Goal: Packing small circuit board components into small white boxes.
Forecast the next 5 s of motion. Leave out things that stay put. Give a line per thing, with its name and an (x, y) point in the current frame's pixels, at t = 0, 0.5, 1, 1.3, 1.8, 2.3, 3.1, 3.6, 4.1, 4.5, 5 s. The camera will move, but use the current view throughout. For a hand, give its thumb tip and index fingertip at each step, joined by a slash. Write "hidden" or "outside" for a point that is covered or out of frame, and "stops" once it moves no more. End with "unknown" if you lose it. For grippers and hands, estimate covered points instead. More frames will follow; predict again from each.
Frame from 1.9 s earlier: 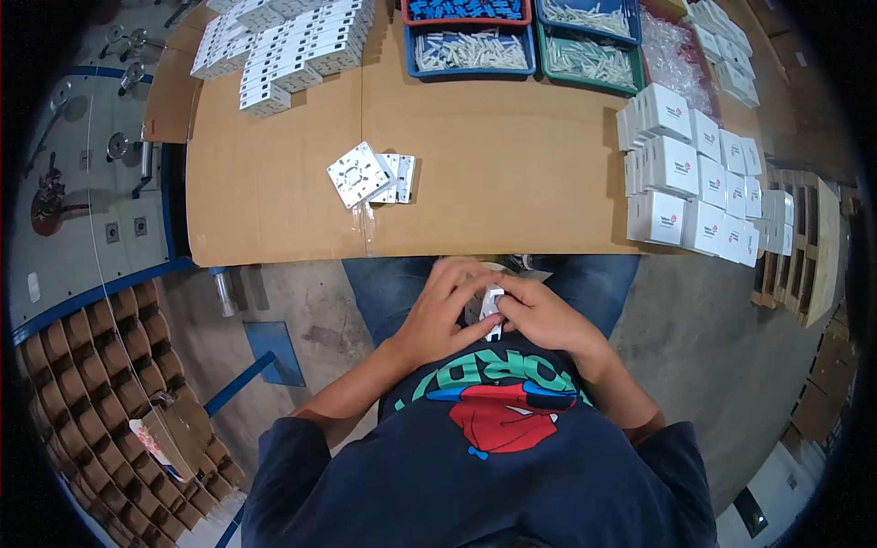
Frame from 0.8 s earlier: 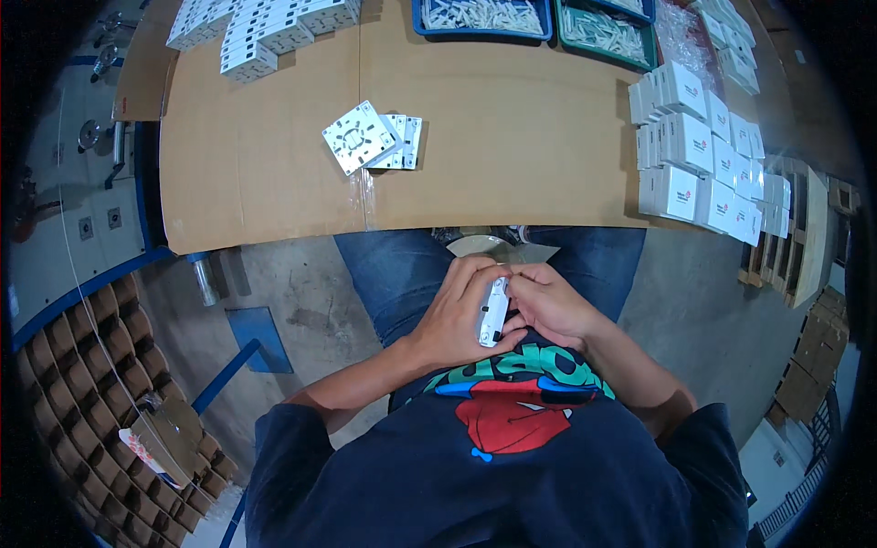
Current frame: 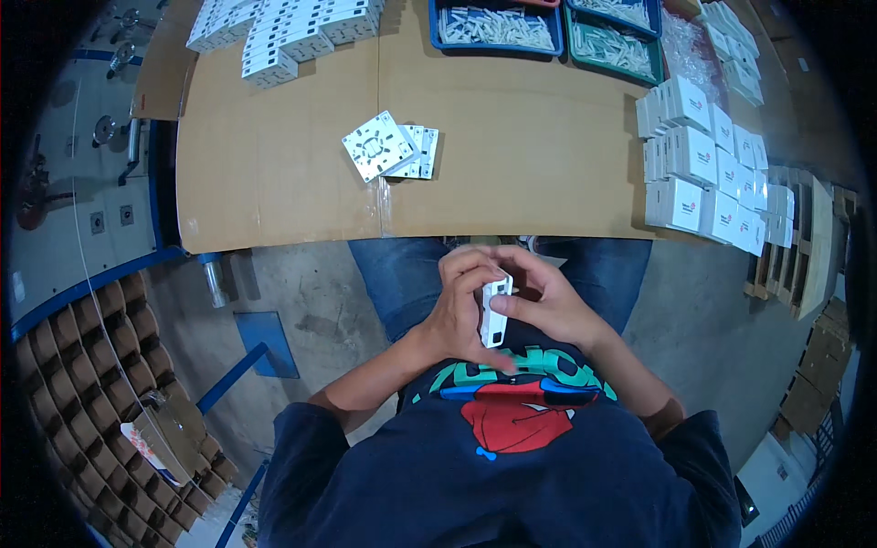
white plastic box base: (493, 310) (505, 288) (506, 298) (505, 298) (497, 296) (505, 249) (522, 186) (514, 183) (500, 192) (494, 194) (492, 213)
white box lid with logo: (504, 310) (509, 287) (510, 296) (513, 297) (514, 299) (534, 244) (576, 153) stops
small clear bag of screws: hidden hidden hidden hidden hidden hidden (546, 171) (541, 155) (541, 146) stops
small blue connector: hidden hidden hidden hidden hidden hidden (531, 201) (518, 201) (513, 209) (509, 210) (510, 229)
left hand: (520, 359)/(486, 260) (510, 303)/(503, 256) (511, 321)/(499, 261) (511, 323)/(497, 266) (509, 329)/(490, 270) (510, 269)/(495, 210) (505, 179)/(517, 150) (469, 152)/(509, 150) (478, 170)/(500, 163) (478, 176)/(497, 167) (484, 210)/(490, 187)
right hand: (496, 312)/(483, 253) (512, 331)/(506, 269) (519, 332)/(497, 260) (517, 331)/(491, 264) (510, 330)/(497, 268) (533, 269)/(530, 212) (557, 178)/(561, 153) (551, 160)/(547, 146) (515, 227)/(511, 198) (509, 229)/(509, 201) (507, 248)/(505, 221)

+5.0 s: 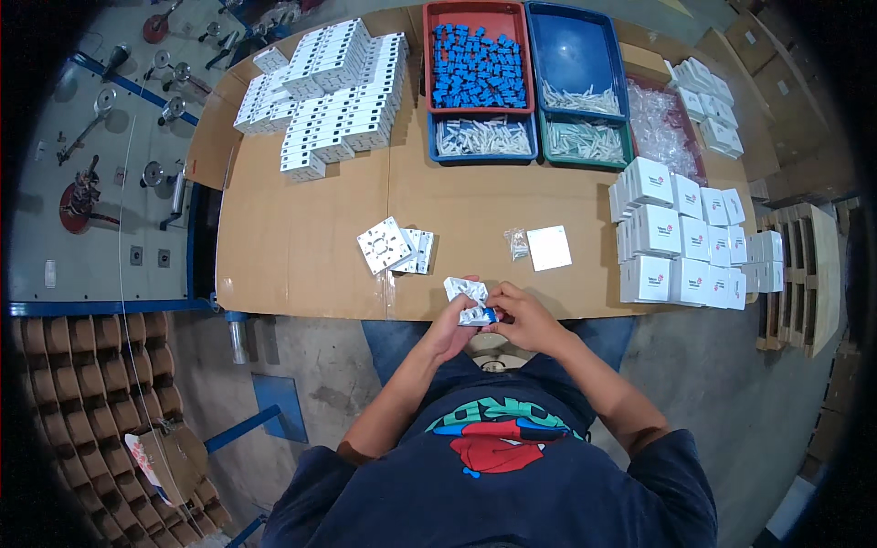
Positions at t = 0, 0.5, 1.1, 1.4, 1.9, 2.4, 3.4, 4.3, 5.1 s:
white plastic box base: (470, 301) (449, 295) (472, 287) (482, 269) (490, 262) stops
white plastic box base: (384, 245) (384, 245) (384, 245) (384, 245) (381, 241) (420, 287) (458, 304) (488, 322) (475, 333)
white box lid with logo: hidden hidden hidden hidden hidden (432, 286) (470, 301) (497, 320) (481, 329)
small blue connector: (491, 315) (525, 274) hidden hidden hidden hidden hidden hidden hidden
left hand: (469, 299)/(477, 280) (443, 283)/(455, 269) (450, 269)/(471, 267) (453, 275)/(462, 278) (377, 302)/(407, 314) (394, 273)/(427, 266) (483, 319)/(452, 273) (490, 347)/(477, 284) (484, 335)/(484, 318)
right hand: (488, 331)/(486, 308) (524, 285)/(521, 266) (510, 278)/(513, 234) (491, 295)/(489, 249) (369, 258)/(386, 216) (432, 315)/(422, 255) (481, 309)/(467, 269) (488, 307)/(473, 277) (490, 360)/(487, 322)

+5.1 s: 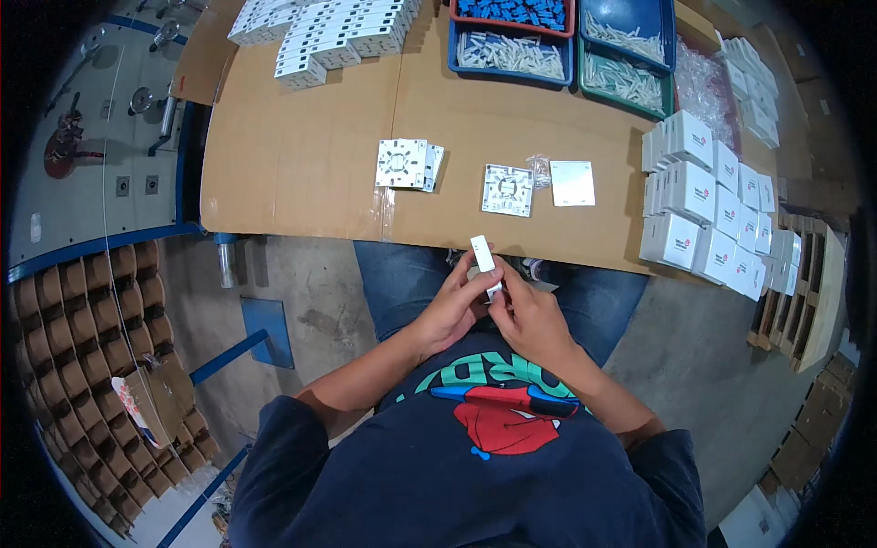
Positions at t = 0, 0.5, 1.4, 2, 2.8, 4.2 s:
white plastic box base: (482, 266) (481, 281) (488, 285) (487, 296) (529, 231) (515, 231)
white box lid with logo: (491, 263) (489, 277) (501, 287) (500, 298) (544, 234) (528, 233)
left hand: (494, 270)/(494, 250) (495, 285)/(492, 267) (525, 336)/(500, 240) (516, 333)/(508, 257) (558, 266)/(543, 202) (511, 204)/(522, 209)
right hand: (496, 300)/(499, 256) (497, 307)/(498, 262) (499, 293)/(495, 248) (498, 303)/(487, 266) (538, 238)/(524, 211) (512, 236)/(528, 207)

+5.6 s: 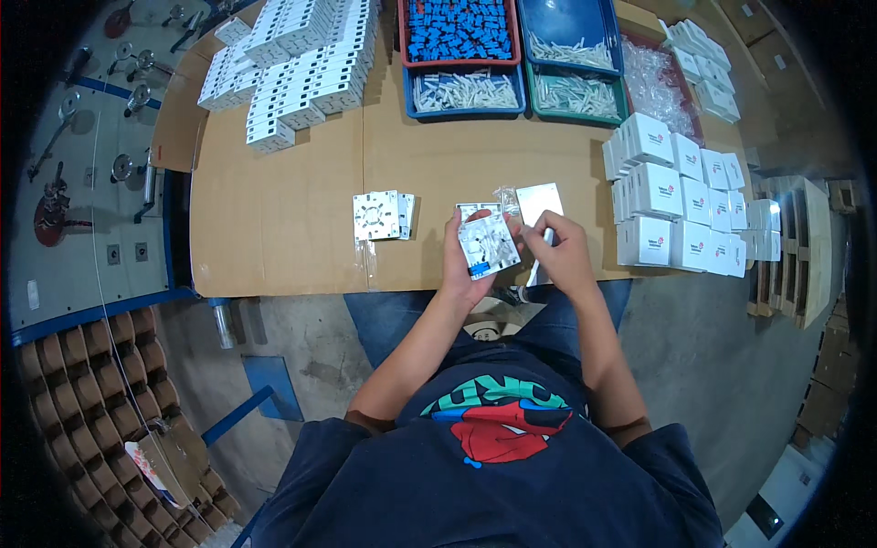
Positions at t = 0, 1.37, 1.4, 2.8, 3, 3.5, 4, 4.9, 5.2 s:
white plastic box base: (488, 245) (452, 231) (451, 232) (438, 256) (435, 250) (461, 257) (471, 246) (476, 250) (498, 226)
white box lid with logo: (541, 256) (496, 291) (495, 292) (551, 308) (568, 305) (521, 172) (489, 239) (492, 248) (502, 251)
small blue connector: (478, 269) (472, 257) (471, 258) (533, 271) (529, 275) hidden hidden hidden hidden
left hand: (457, 210)/(490, 213) (461, 232)/(454, 204) (461, 232)/(454, 204) (441, 259)/(460, 225) (430, 253)/(441, 216) (441, 232)/(474, 223) (469, 216)/(507, 215) (467, 218)/(503, 223) (493, 252)/(497, 237)
right hand: (521, 233)/(531, 240) (468, 272)/(471, 254) (468, 272)/(472, 254) (515, 292)/(514, 276) (526, 281)/(531, 273) (497, 119)/(483, 100) (486, 269)/(494, 197) (501, 285)/(493, 218) (504, 260)/(512, 215)

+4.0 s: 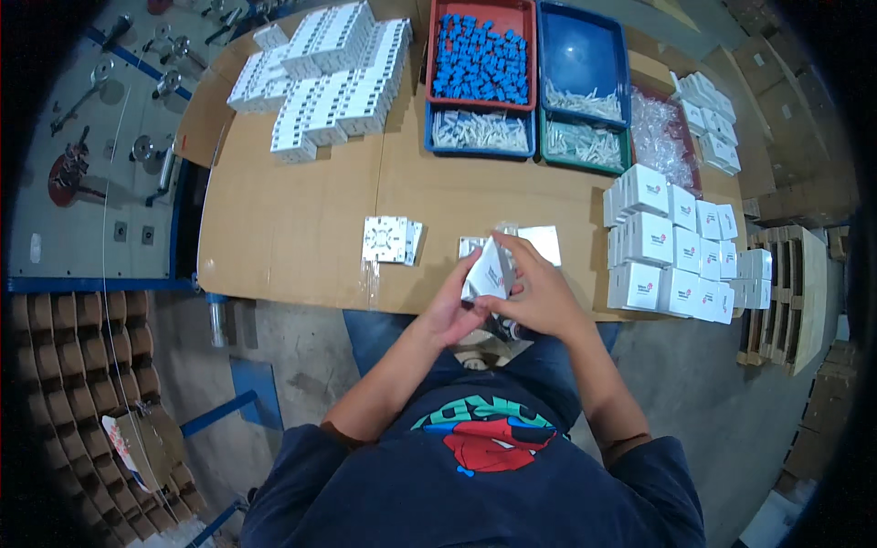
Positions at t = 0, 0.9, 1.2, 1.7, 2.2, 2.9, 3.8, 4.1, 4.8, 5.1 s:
white plastic box base: (471, 247) (471, 247) (471, 247) (471, 247) (471, 247) (471, 247) (481, 261) (469, 260) (477, 278) (480, 290)
white box lid with logo: (543, 244) (543, 244) (543, 244) (543, 244) (543, 244) (543, 244) (544, 246) (582, 258) (564, 277) (538, 276)
white plastic box base: (471, 278) (475, 283) (498, 262) (499, 270) hidden hidden hidden hidden hidden hidden
white box lid with logo: (489, 271) (491, 281) (500, 285) (503, 292) (575, 292) (651, 295) (647, 286) stops
left hand: (473, 250)/(508, 253) (470, 252)/(503, 260) (491, 286)/(495, 273) (488, 296)/(492, 279) (553, 293)/(558, 281) (629, 299)/(619, 273) (482, 264)/(453, 245) (467, 261)/(467, 257) (442, 243)/(491, 247) (450, 249)/(500, 263)
right hand: (483, 300)/(498, 235) (495, 317)/(495, 254) (500, 294)/(512, 253) (509, 307)/(509, 288) (566, 322)/(562, 313) (646, 317)/(641, 315) (544, 253)/(565, 246) (581, 260)/(578, 249) (593, 255)/(546, 239) (565, 264)/(529, 234)

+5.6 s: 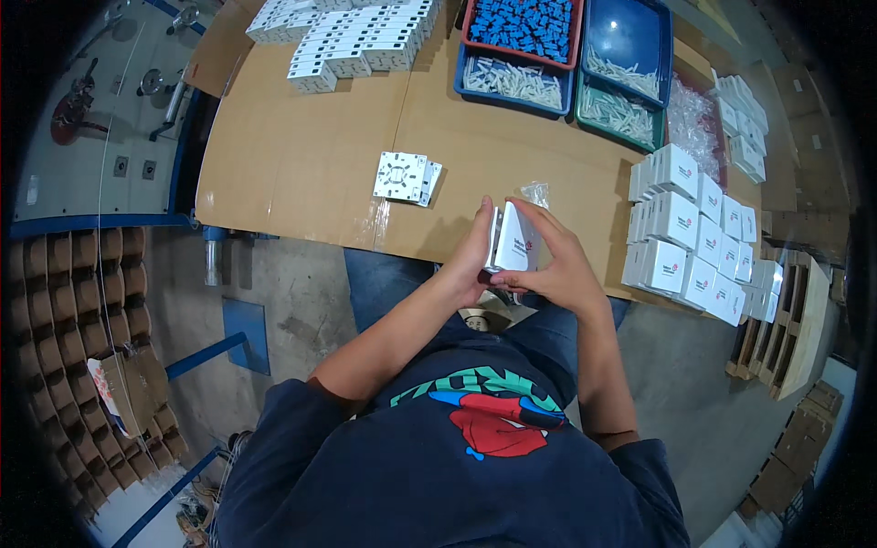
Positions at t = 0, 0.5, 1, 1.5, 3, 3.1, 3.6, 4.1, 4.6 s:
white plastic box base: (493, 238) (493, 239) (492, 236) (493, 231) (518, 232) (517, 225) (491, 250) stops
left hand: (485, 197)/(526, 226) (487, 196)/(523, 220) (482, 196)/(518, 221) (508, 233)/(518, 229) (518, 251)/(520, 221) (517, 247)/(523, 218) (482, 211)/(523, 225) stops
right hand: (499, 283)/(512, 203) (495, 284)/(508, 206) (495, 281)/(508, 203) (496, 280)/(510, 200) (536, 248)/(532, 219) (532, 248)/(532, 216) (502, 291)/(522, 213) stops

